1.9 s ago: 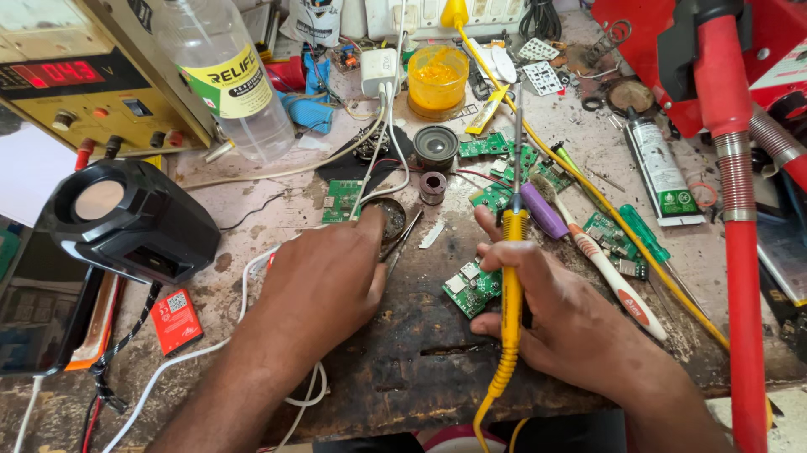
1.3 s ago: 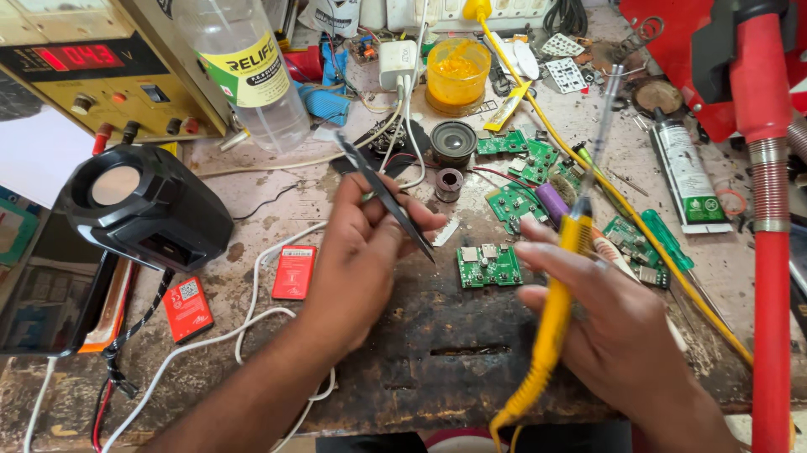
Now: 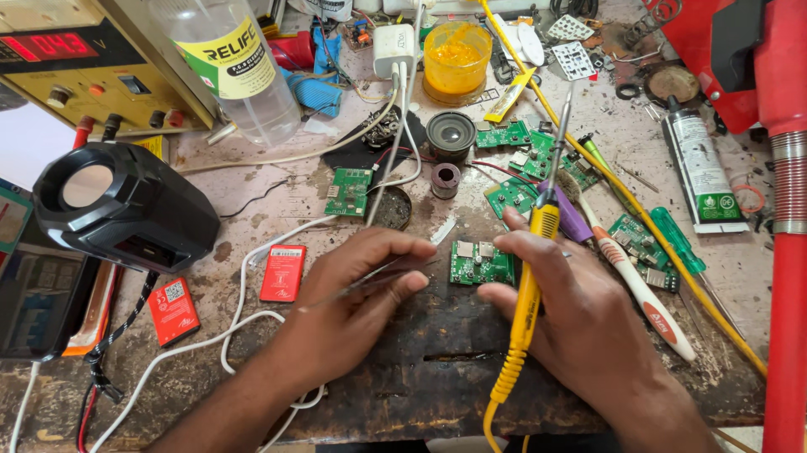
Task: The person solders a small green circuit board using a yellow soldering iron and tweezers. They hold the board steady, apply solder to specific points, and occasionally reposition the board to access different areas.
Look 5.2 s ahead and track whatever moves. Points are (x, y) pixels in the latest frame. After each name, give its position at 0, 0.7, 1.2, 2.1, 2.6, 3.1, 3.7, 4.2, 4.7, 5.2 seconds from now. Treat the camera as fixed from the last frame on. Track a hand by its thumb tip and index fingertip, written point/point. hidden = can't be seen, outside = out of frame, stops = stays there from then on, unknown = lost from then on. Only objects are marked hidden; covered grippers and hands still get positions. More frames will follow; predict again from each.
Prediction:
yellow soldering iron: (541, 237) (680, 329) (634, 339) (643, 338) (645, 339) (647, 356) (637, 376) (700, 374) (547, 255) (543, 248)
dark metal tweezers: (366, 282) (379, 269) (382, 270) (387, 269) (388, 270) (390, 276) (398, 278) (401, 271) (409, 238) (409, 246)
small green circuit board: (482, 263) (482, 266) (487, 274) (490, 278) (491, 282) (494, 291) (496, 294) (494, 292) (494, 290) (494, 283)
left hand: (421, 283)/(429, 252) (428, 286)/(425, 275) (429, 286)/(431, 276) (430, 289)/(429, 277) (432, 290)/(431, 281) (433, 298)/(432, 289) (435, 300)/(437, 288) (436, 296)/(437, 287) (447, 280)/(448, 270) (445, 285)/(445, 271)
right hand: (487, 294)/(512, 236) (699, 341)/(717, 317) (672, 354)/(689, 346) (687, 357)/(695, 344) (688, 363)/(692, 347) (691, 372)/(699, 362) (679, 392)/(693, 385) (677, 402)/(698, 364) (494, 332)/(524, 269) (496, 318)/(517, 258)

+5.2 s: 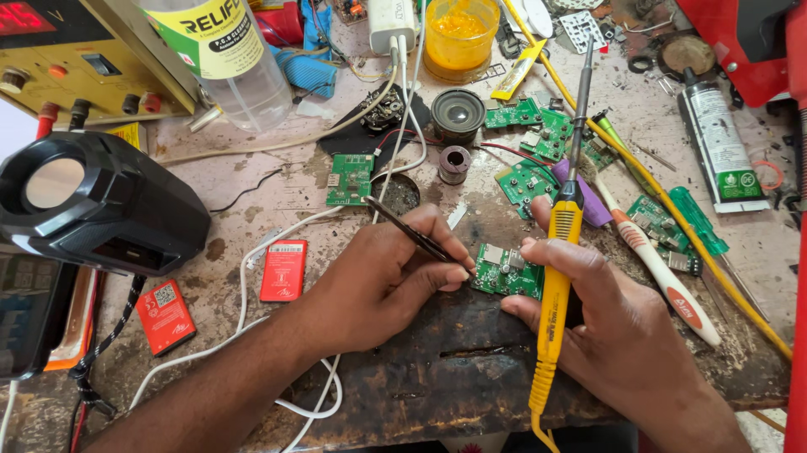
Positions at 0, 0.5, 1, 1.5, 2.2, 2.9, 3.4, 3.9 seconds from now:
yellow soldering iron: (564, 233) (563, 231) (565, 233) (617, 259) (558, 224) (675, 265) (576, 234) (574, 232)
dark metal tweezers: (415, 235) (415, 234) (416, 235) (416, 237) (420, 248) (421, 265) stops
right hand: (512, 309)/(537, 246) (512, 309)/(536, 243) (514, 313)/(537, 243) (515, 346)/(577, 274) (525, 295)/(531, 236) (592, 317)/(630, 280) (516, 309)/(550, 250) (514, 306)/(546, 243)

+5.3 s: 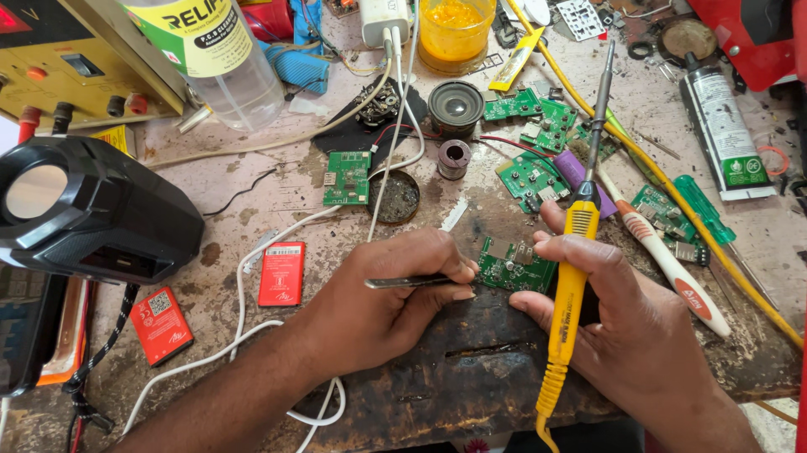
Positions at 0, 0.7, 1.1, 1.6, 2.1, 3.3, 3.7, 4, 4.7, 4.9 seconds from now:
yellow soldering iron: (580, 230) (744, 309) (695, 408) (691, 398) (684, 396) (683, 391) (683, 392) (684, 392) (690, 397) (791, 362)
right hand: (520, 308)/(549, 240) (685, 359)/(712, 321) (732, 401)/(704, 391) (722, 387)/(698, 380) (741, 422)/(713, 378) (740, 420)/(718, 376) (753, 420)/(732, 377) (751, 425)/(737, 377) (740, 417)/(720, 378) (724, 382)/(729, 346)

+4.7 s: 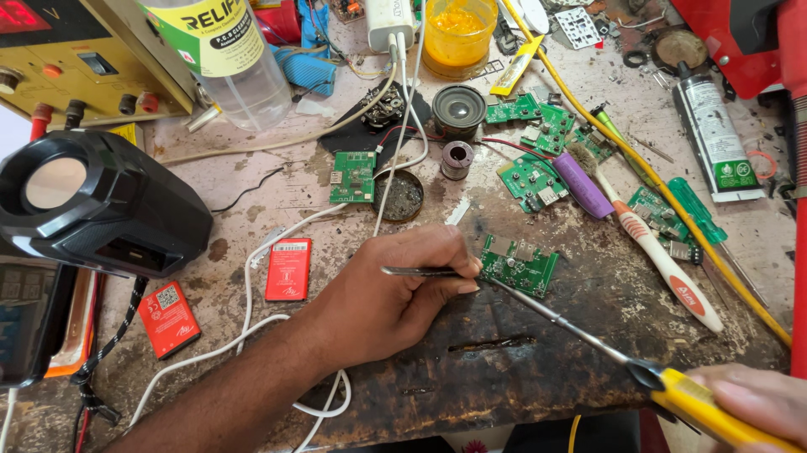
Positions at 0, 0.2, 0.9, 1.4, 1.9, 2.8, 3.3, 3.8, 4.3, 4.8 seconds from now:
yellow soldering iron: (685, 394) (781, 358) (579, 228) (592, 234) (669, 229) (660, 214) (662, 223) (664, 228) (651, 229) (710, 230)
dark metal tweezers: (429, 272) (428, 273) (411, 259) (373, 180) (439, 174) stops
small green circuit board: (518, 266) (517, 266) (510, 265) (517, 269) (547, 252) (502, 253) (501, 256) (499, 253) (499, 255) (490, 249)
left hand: (467, 287)/(461, 273) (466, 288)/(462, 275) (463, 284)/(456, 266) (416, 223)/(370, 155) (460, 235)/(439, 212) (516, 228)/(530, 219) (522, 244)/(524, 235) (525, 244)/(527, 230) (526, 245)/(513, 238) (515, 235)/(506, 225)
right hand: (733, 413)/(714, 375) (717, 378)/(722, 343) (517, 304)/(553, 249) (514, 311)/(561, 252) (539, 283)/(623, 243) (560, 258)/(622, 235) (563, 266)/(630, 246) (560, 271)/(604, 245) (552, 279)/(609, 249) (681, 293)/(706, 241)

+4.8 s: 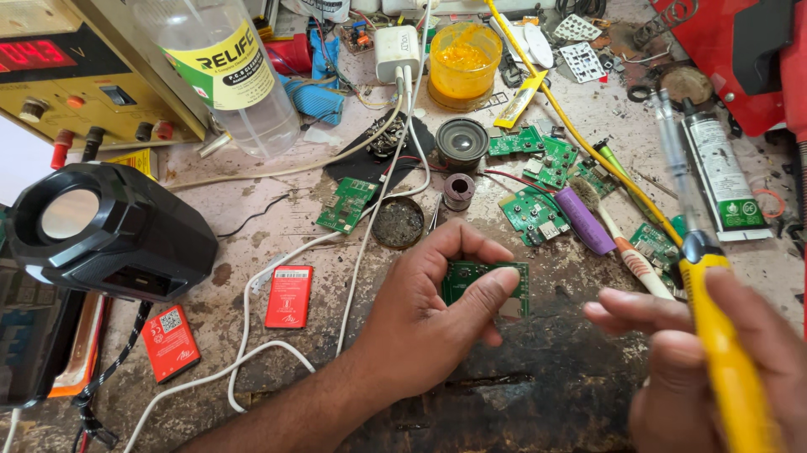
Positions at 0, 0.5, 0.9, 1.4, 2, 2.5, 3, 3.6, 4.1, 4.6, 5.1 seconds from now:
yellow soldering iron: (709, 283) (726, 322) (694, 341) (680, 368) (661, 366) (654, 367) (655, 366) (653, 362) (667, 370) (664, 367) (656, 368)
small green circuit board: (488, 289) (475, 278) (438, 239) (433, 239) (432, 240) (432, 240) (432, 241) stops
left hand: (512, 277)/(505, 266) (499, 266)/(491, 257) (462, 227)/(452, 221) (460, 221)/(442, 214) (453, 225)/(438, 222) (453, 227)/(438, 223) (454, 233)/(437, 228) (455, 234)/(438, 227) stops
right hand: (679, 347)/(706, 292) (736, 373)/(762, 328) (740, 369)/(747, 338) (692, 372)/(692, 338) (681, 378)/(711, 347) (671, 395)/(698, 350) (669, 386)/(695, 351) (688, 382)/(692, 363) (711, 390)/(708, 352) (711, 390)/(707, 352) (689, 391)/(684, 351)

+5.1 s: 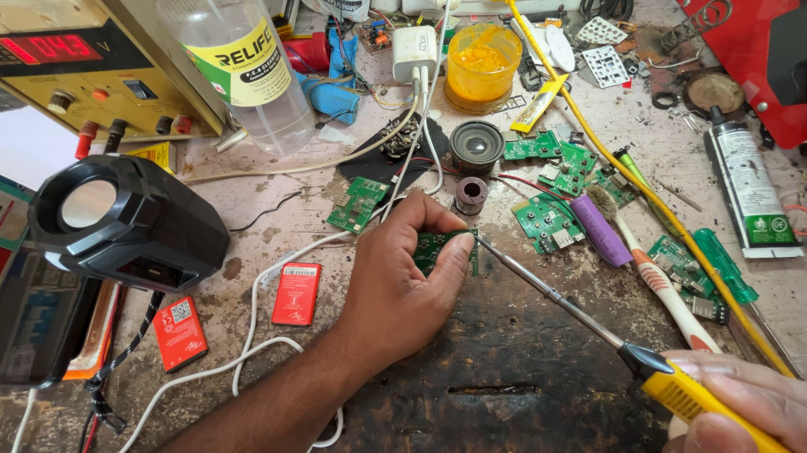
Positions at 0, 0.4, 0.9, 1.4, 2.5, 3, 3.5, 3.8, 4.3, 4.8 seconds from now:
yellow soldering iron: (672, 388) (672, 387) (685, 387) (697, 385) (676, 382) (667, 386) (651, 375) (666, 379) (675, 359) (725, 341)
small green circuit board: (444, 252) (443, 249) (444, 249) (443, 249) (440, 250) (441, 251) (442, 245) (444, 247) (447, 250) (494, 194)
left hand: (467, 241)/(452, 236) (465, 238)/(453, 231) (466, 236)/(454, 228) (464, 238)/(452, 230) (461, 238)/(449, 231) (460, 238)/(448, 230) (462, 235)/(450, 229) (463, 234)/(453, 230) (473, 243)/(462, 238) (553, 216)/(539, 186)
right hand: (707, 414)/(704, 371) (706, 417)/(717, 375) (722, 413)/(710, 364) (747, 373)/(728, 354) (722, 394)/(721, 377) (687, 367)/(709, 336) (681, 391)/(700, 367) (683, 398)/(701, 358) (711, 370)/(701, 337) (762, 367)/(784, 332)

